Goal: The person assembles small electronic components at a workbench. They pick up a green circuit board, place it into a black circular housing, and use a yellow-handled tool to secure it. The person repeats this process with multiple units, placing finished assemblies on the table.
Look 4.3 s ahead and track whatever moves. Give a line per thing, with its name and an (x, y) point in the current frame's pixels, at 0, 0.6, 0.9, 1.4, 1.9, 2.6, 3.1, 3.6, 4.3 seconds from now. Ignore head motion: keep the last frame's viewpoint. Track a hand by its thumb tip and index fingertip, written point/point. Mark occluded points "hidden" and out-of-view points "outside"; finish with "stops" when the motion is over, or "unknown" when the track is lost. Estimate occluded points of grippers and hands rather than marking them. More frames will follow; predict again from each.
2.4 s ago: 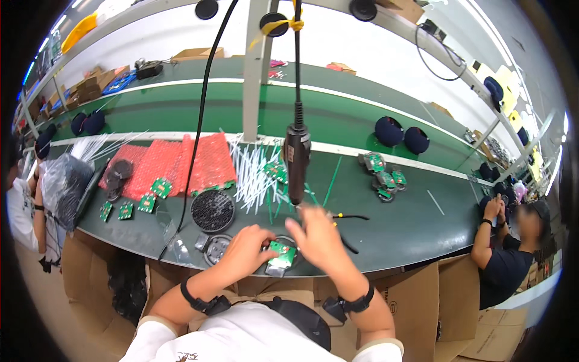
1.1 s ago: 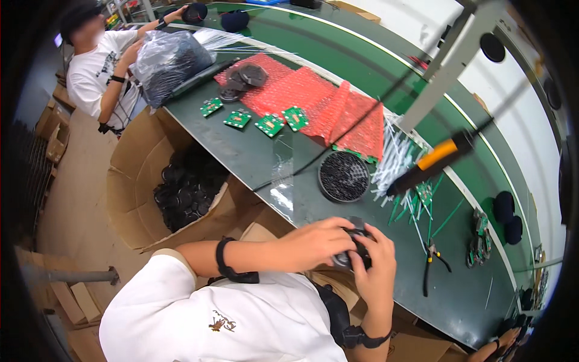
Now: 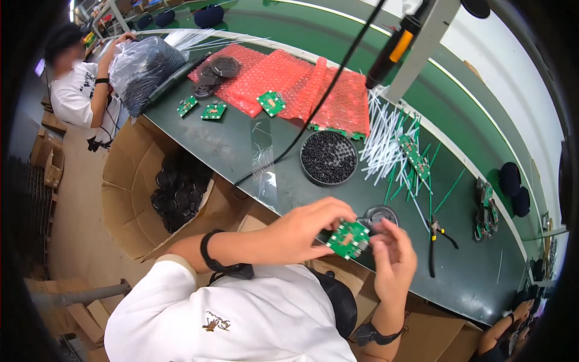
black round housing: (380, 222) (380, 222) (380, 222) (374, 231) (376, 231) (386, 239) (386, 240) (385, 240) (374, 238)
green circuit board: (348, 239) (404, 238) (392, 240) (385, 231) (380, 230) hidden hidden hidden (375, 232)
left hand: (333, 249)/(352, 220) (357, 251)/(376, 231) (371, 256)/(388, 227) (352, 254)/(373, 218) (352, 251)/(375, 230) (372, 242)/(382, 225) (374, 243)/(385, 227) (374, 244)/(385, 228) (355, 255)/(371, 235)
right hand: (378, 240)/(382, 220) (403, 243)/(409, 238) (379, 250)/(386, 243) (387, 241)/(398, 228) (375, 249)/(390, 228) (381, 244)/(390, 232) (381, 246)/(389, 232) (379, 244)/(387, 231) (378, 259)/(377, 235)

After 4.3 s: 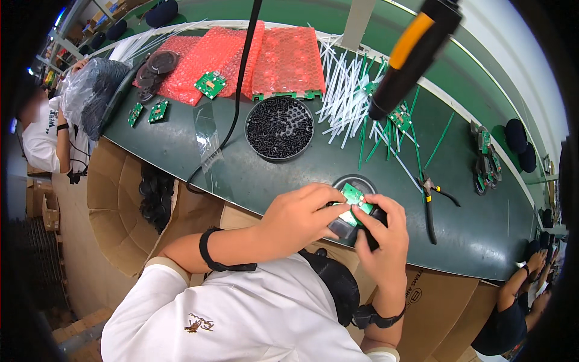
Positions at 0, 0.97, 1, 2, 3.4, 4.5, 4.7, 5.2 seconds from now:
black and yellow electric screwdriver: (414, 54) (341, 26) (338, 28) (451, 174) (441, 162) outside stops
black round housing: (355, 210) (350, 202) (350, 202) (353, 209) (355, 208) (393, 192) (479, 146) (473, 144)
green circuit board: (354, 204) (352, 202) (352, 202) (355, 207) (357, 206) (394, 189) (479, 144) (474, 143)
left hand: (334, 234)/(348, 208) (288, 131)/(285, 125) (288, 129)/(285, 122) (340, 196)/(346, 185) (350, 205)/(359, 178) (347, 211)/(359, 186) unknown
right hand: (365, 233)/(356, 208) (312, 58)/(329, 15) (302, 58)/(314, 17) (398, 152)/(419, 134) (383, 140)/(411, 133) (425, 188)/(417, 189) (489, 161)/(484, 160) unknown

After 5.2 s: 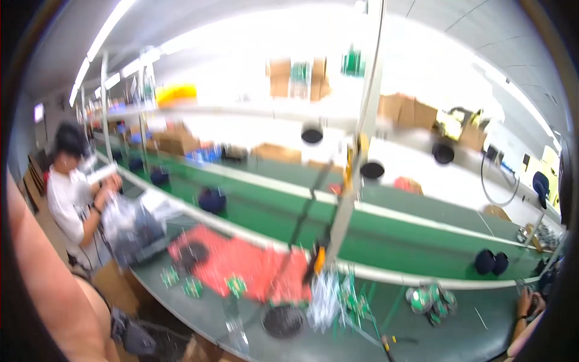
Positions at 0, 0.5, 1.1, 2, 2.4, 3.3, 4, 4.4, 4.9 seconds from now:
black and yellow cutting pliers: (391, 345) (391, 345) (391, 345) (391, 345) (391, 345) outside outside (388, 345) (388, 345)
navy fabric-covered speaker shell: (212, 199) (212, 199) (212, 199) (226, 202) (192, 239) (329, 361) outside (324, 357) (414, 285)
white zip tie tail: hidden hidden hidden (248, 190) (208, 197) outside (392, 345) (311, 282) hidden
left hand: (249, 242)/(250, 214) (176, 225)/(178, 199) (152, 238)/(155, 214) (227, 211)/(230, 195) (189, 264)/(188, 211) outside/(350, 361) (355, 357)/(353, 354) (307, 299)/(301, 298) outside/(296, 350)
right hand: (439, 297)/(448, 271) (461, 307)/(473, 278) (449, 308)/(468, 277) outside (381, 358)/(395, 348) outside outside outside/(342, 360) (412, 299)/(432, 288)

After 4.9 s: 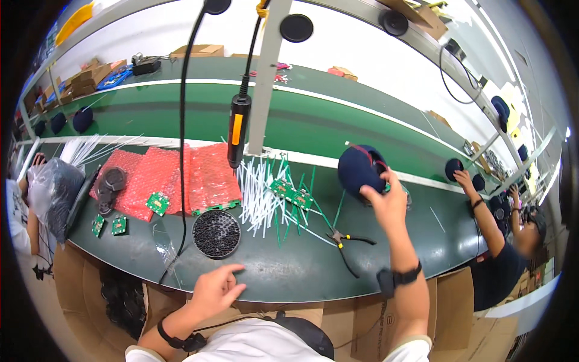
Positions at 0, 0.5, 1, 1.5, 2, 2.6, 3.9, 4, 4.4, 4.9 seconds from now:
black round housing: (114, 178) (114, 178) (114, 178) (83, 176) (278, 263) (276, 266) (279, 273) (272, 277) (277, 278) (281, 286)
green circuit board: (119, 225) (119, 225) (119, 225) (119, 225) (119, 225) hidden (281, 286) (285, 276) stops
navy fabric-covered speaker shell: (363, 172) (363, 140) (365, 159) stops
left hand: (240, 286)/(242, 269) (254, 285)/(254, 280) (105, 202)/(94, 200) (84, 183)/(77, 176) (136, 224)/(119, 212) (129, 253)/(116, 235) (276, 289)/(275, 262) (273, 293)/(270, 260) (267, 304)/(272, 276) (275, 296)/(273, 278)
right hand: (363, 189)/(384, 177) (368, 141)/(376, 126) (306, 273)/(307, 266) (305, 272)/(305, 270) (282, 267)/(287, 244) (269, 286)/(281, 259) (290, 286)/(292, 267) (295, 277)/(294, 263) (290, 279)/(291, 265) (288, 289)/(284, 279)

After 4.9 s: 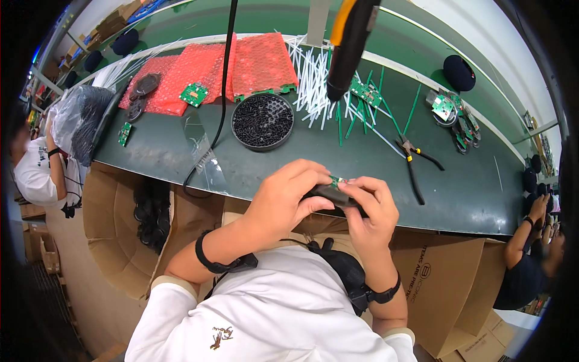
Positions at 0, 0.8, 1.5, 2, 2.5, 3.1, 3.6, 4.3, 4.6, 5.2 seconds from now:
black and yellow electric screwdriver: (350, 41) (350, 41) (350, 41) (350, 41) (350, 41) (350, 41) (350, 41) (339, 52) (429, 122) (422, 125)
green circuit board: (337, 182) hidden hidden (329, 189) (329, 191) (328, 192) (329, 194) stops
left hand: (327, 207)/(328, 182) (324, 198)/(332, 180) (328, 204)/(331, 186) (313, 208)/(324, 190) (315, 234)/(323, 201) (322, 235)/(324, 202) (310, 201)/(313, 181) (263, 115)/(260, 110) (278, 138)/(284, 134) (314, 182)/(320, 174)
right hand: (343, 201)/(342, 185) (341, 206)/(343, 186) (344, 204)/(346, 189) (342, 212)/(335, 194) (334, 203)/(338, 182) (335, 205)/(339, 183) (339, 198)/(343, 173) (306, 69)/(313, 43) (382, 123)/(385, 101) (372, 104)/(377, 96)

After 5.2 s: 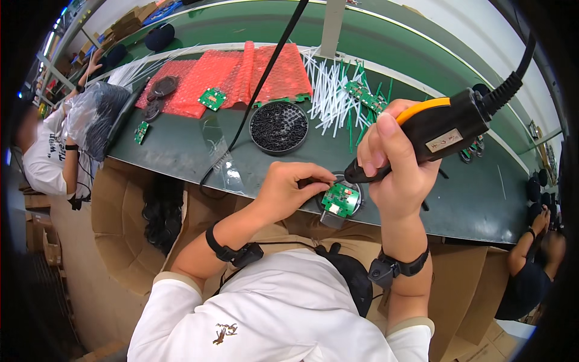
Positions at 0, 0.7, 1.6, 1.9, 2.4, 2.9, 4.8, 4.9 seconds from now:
black and yellow electric screwdriver: (425, 134) (413, 135) (399, 143) (389, 114) (310, 13) stops
black round housing: (340, 200) (341, 200) (338, 199) (341, 200) (386, 148) (472, 138) hidden hidden
green circuit board: (341, 199) (342, 199) (339, 198) (344, 198) (387, 145) (472, 136) hidden hidden
left hand: (325, 186)/(331, 178) (332, 195)/(341, 174) (332, 196)/(339, 174) (328, 196)/(339, 173) (325, 184)/(327, 168) (326, 184)/(330, 177) (449, 144)/(449, 104) (449, 144)/(449, 104)
right hand: (381, 114)/(385, 107) (363, 118)/(372, 112) (337, 135)/(358, 129) (340, 119)/(352, 109) (404, 143)/(400, 145) (481, 131)/(488, 143) (451, 111)/(455, 108) (449, 111)/(453, 107)

